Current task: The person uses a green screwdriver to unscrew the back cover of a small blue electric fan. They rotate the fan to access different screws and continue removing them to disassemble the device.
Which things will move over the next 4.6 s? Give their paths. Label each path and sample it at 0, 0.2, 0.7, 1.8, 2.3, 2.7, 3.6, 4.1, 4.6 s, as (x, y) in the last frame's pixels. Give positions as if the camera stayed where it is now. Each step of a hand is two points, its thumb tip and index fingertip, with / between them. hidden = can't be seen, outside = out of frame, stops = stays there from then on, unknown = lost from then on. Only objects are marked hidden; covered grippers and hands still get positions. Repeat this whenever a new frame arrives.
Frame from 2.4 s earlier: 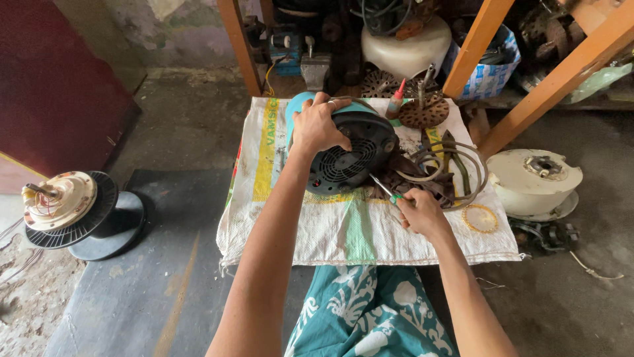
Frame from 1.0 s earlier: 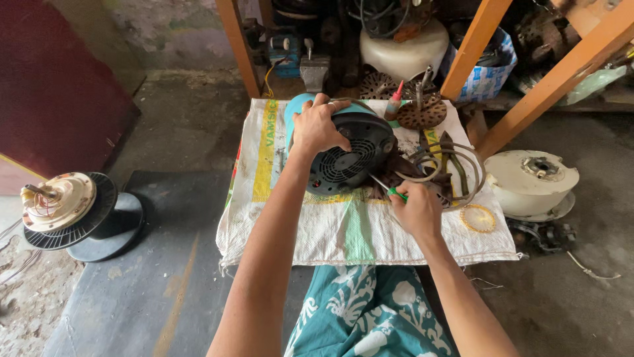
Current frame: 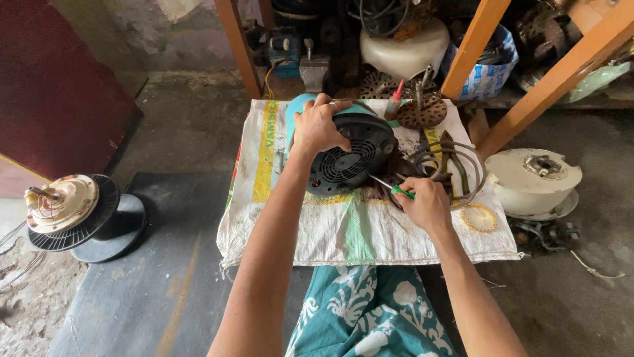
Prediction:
green-handled screwdriver: (394, 188) (393, 194) (391, 189) (391, 197) (381, 187) (387, 191) (405, 196) (383, 183) (384, 186)
left hand: (345, 152)/(348, 104) (346, 153)/(348, 104) (346, 151)/(350, 104) (366, 177)/(361, 169) (375, 150)/(383, 163) (387, 146)/(393, 161) (411, 138)/(413, 138) (375, 167)/(370, 171) (386, 178)/(380, 182)
right hand: (395, 192)/(400, 189) (395, 198)/(399, 197) (394, 193)/(398, 192) (400, 203)/(396, 201) (377, 203)/(380, 198) (393, 195)/(382, 205) (407, 192)/(394, 198) (383, 198)/(380, 194) (380, 200)/(381, 195)

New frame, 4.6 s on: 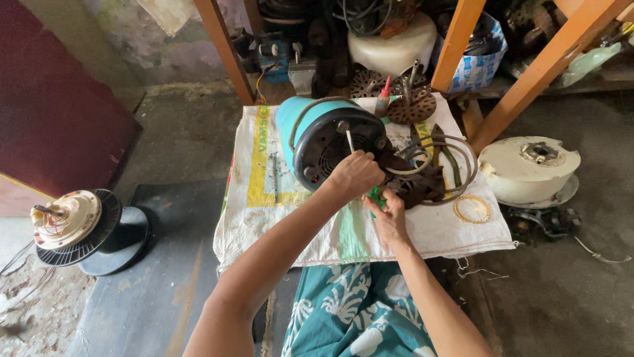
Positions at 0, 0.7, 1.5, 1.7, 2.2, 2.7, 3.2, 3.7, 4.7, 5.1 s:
green-handled screwdriver: (369, 184) (365, 185) (365, 185) (366, 186) (373, 187) (368, 188) (366, 185) (370, 180) (385, 196) (390, 188)
left hand: (370, 176)/(364, 181) (369, 171)/(362, 175) (361, 124)/(361, 123) (356, 124)/(363, 134) (368, 133)/(376, 148) (357, 134)/(354, 161) (350, 142)/(359, 160) (348, 128)/(359, 160) (338, 148)/(318, 103) (337, 148)/(318, 104)
right hand: (366, 198)/(367, 194) (363, 201)/(363, 195) (364, 201)/(363, 196) (364, 201)/(364, 198) (366, 198)/(365, 198) (364, 198)/(365, 201) (365, 199)/(363, 191) (369, 194)/(366, 196) (387, 215)/(394, 199) (399, 205)/(409, 184)

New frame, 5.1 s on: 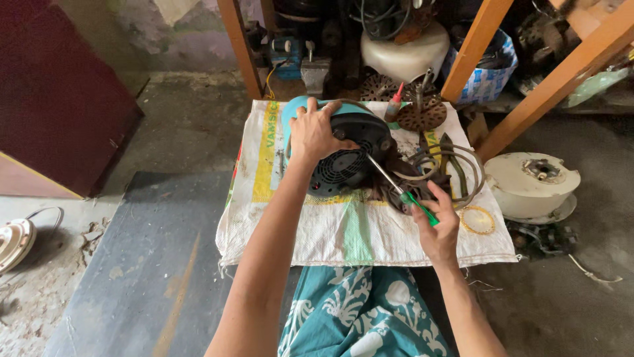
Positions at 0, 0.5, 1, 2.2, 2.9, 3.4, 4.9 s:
green-handled screwdriver: (403, 193) (417, 191) (384, 166) (394, 168) (407, 191) (399, 195) (394, 194)
right hand: (412, 211)/(422, 191) (429, 203)/(433, 194) (374, 158)/(388, 140) (388, 163)/(402, 148) (412, 196)/(419, 193) (405, 198)/(409, 196) (398, 200)/(398, 198)

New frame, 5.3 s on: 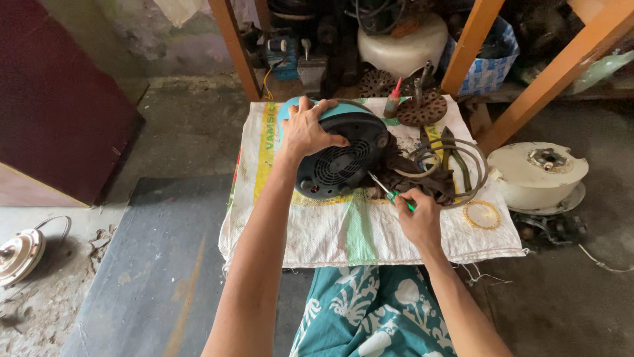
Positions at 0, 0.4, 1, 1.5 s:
right hand: (398, 197)/(398, 200) (393, 197)/(394, 197) (397, 196)/(394, 188) (389, 203)/(392, 189)

